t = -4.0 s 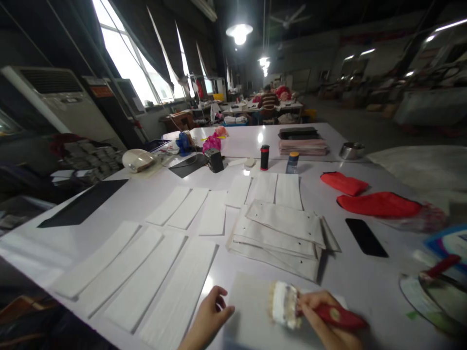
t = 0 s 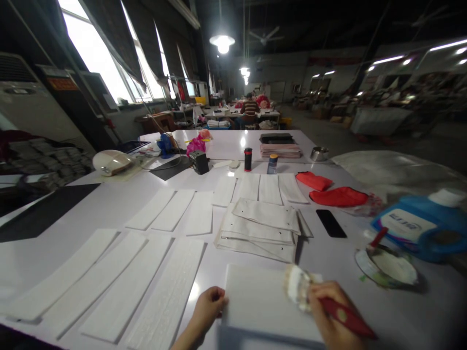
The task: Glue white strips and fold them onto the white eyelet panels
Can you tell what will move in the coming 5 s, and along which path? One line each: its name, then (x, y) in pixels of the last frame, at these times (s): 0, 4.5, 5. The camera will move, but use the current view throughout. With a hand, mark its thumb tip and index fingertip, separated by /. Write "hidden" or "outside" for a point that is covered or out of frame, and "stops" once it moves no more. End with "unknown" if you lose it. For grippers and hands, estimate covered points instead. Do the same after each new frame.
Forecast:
red-handled glue brush: (325, 302) (417, 284) (417, 284)
white strip: (264, 301) (213, 177) (213, 177)

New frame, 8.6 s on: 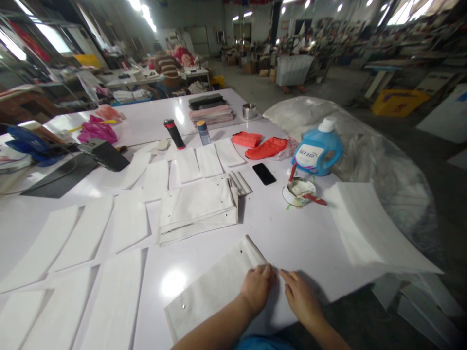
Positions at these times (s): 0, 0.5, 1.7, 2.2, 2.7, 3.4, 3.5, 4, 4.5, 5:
white eyelet panel: (215, 292) (214, 293) (205, 289) (186, 311) (195, 294) (206, 272) stops
long white strip: (118, 297) (118, 297) (118, 297) (117, 319) (134, 305) (231, 295) (231, 295) (228, 295) stops
left hand: (273, 280)/(274, 274) (266, 278)/(272, 271) (175, 349)/(175, 322) outside outside (156, 336)/(160, 328) (157, 335)/(158, 328) (160, 332)/(159, 329) (163, 330)/(160, 328) (162, 325)/(160, 317)

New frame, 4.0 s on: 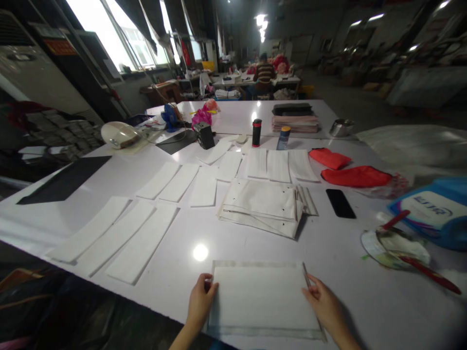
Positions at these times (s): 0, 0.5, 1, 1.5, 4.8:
long white strip: (261, 297) (261, 297) (260, 294) (259, 287) hidden
left hand: (215, 282)/(212, 279) (215, 282)/(212, 279) (215, 278)/(213, 271) (219, 267)/(218, 264) (110, 282)/(120, 275)

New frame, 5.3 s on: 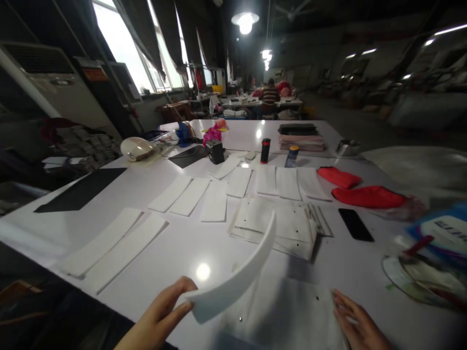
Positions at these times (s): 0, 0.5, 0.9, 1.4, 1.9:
long white strip: (241, 277) (286, 317) (285, 313) stops
left hand: (189, 301)/(194, 301) (237, 282)/(236, 279) stops
right hand: (334, 310)/(334, 295) (346, 330)/(341, 321) (340, 323)/(338, 312) stops

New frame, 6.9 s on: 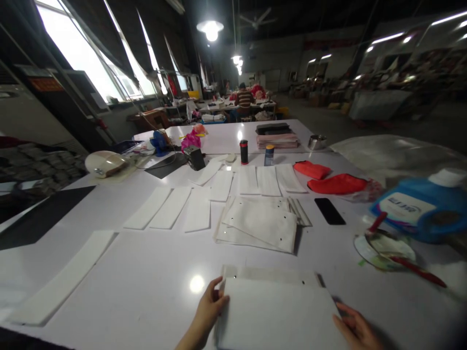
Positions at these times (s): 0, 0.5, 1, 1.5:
long white strip: (279, 315) (273, 302) stops
left hand: (226, 297)/(222, 281) (229, 285)/(227, 282) stops

